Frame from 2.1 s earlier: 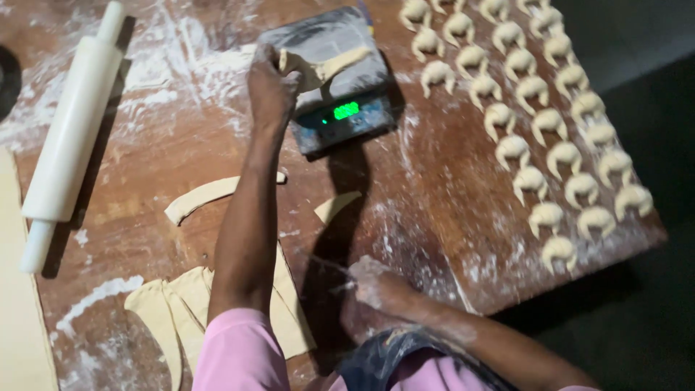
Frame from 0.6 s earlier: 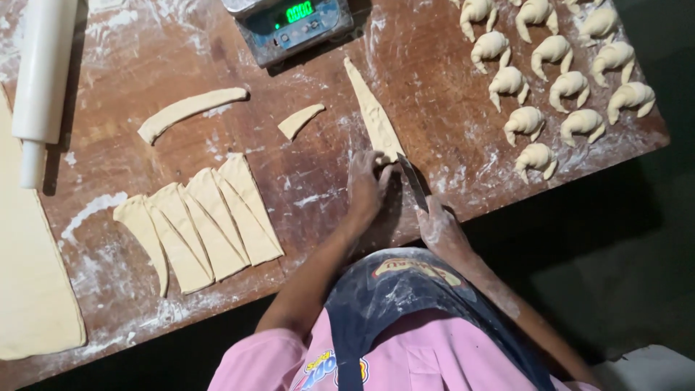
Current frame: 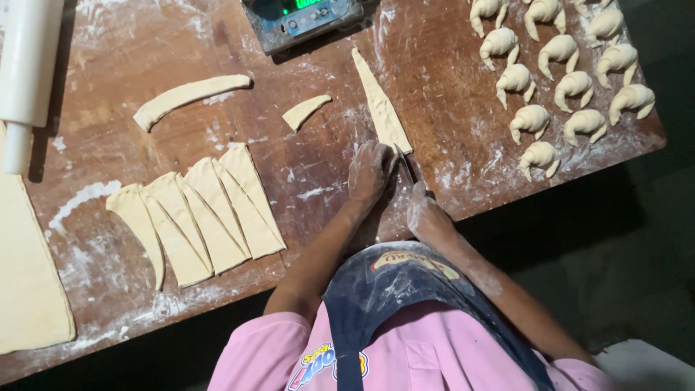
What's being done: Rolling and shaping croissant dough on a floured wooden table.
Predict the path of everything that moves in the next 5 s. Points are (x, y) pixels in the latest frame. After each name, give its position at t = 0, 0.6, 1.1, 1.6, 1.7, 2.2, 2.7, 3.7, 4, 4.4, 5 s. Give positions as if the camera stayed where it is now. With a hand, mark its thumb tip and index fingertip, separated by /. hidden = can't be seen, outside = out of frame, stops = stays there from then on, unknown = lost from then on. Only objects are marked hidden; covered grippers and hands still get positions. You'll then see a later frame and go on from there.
dough triangle rolled into a croissant: (382, 112) (374, 131) (375, 129) (375, 130) (375, 131) (375, 133) (374, 130) (376, 147) (376, 144) (372, 131) (369, 116)
black-handled knife: (412, 179) (471, 138) (480, 157) stops
left hand: (394, 157)/(386, 153) (383, 179)/(377, 173) (377, 167)/(368, 167) (377, 175)/(370, 170) (373, 169)/(367, 166) (371, 169)/(365, 161) (356, 164)/(357, 138) (394, 178)/(353, 143) (389, 171)/(348, 130) (390, 162)/(346, 125) (388, 149)/(344, 112)
right hand: (414, 209)/(421, 184) (453, 160)/(468, 133) (398, 168)/(399, 162) (396, 172)/(395, 156) (397, 167)/(396, 152) (399, 167)/(397, 152) (406, 156)/(393, 132) (382, 172)/(396, 131) (377, 166)/(393, 117) (377, 152)/(392, 110) (395, 139)/(391, 103)

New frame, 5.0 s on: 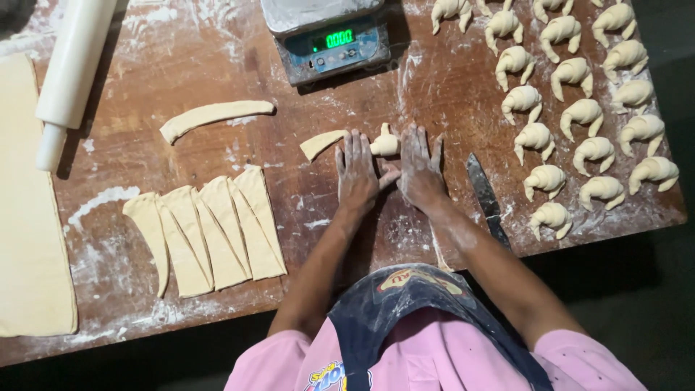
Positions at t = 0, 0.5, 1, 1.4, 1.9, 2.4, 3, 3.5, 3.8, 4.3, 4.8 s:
dough triangle rolled into a croissant: (386, 143) (382, 140) (380, 125) (385, 122) (408, 93) (450, 37) (435, 35) stops
flat dough triangle: (258, 203) (258, 203) (258, 203) (258, 203) (258, 203) (258, 203) (258, 203) (258, 203) (250, 193) (269, 213) (300, 138)
left hand: (400, 176)/(362, 137) (397, 175)/(358, 135) (393, 150)/(354, 105) (376, 136)/(367, 112) (406, 108)/(399, 98) (436, 61)/(431, 49) (434, 85)/(430, 83) (238, 187)/(230, 175) (239, 165)/(238, 152) (287, 180)/(289, 182) (264, 103)/(268, 99)
right hand: (407, 168)/(407, 134) (395, 164)/(403, 130) (383, 145)/(406, 100) (393, 138)/(394, 102) (420, 104)/(416, 84) (459, 59)/(461, 24) (463, 65)/(468, 40) (441, 182)/(441, 170) (409, 186)/(410, 173) (343, 211)/(338, 176) (372, 179)/(367, 180)

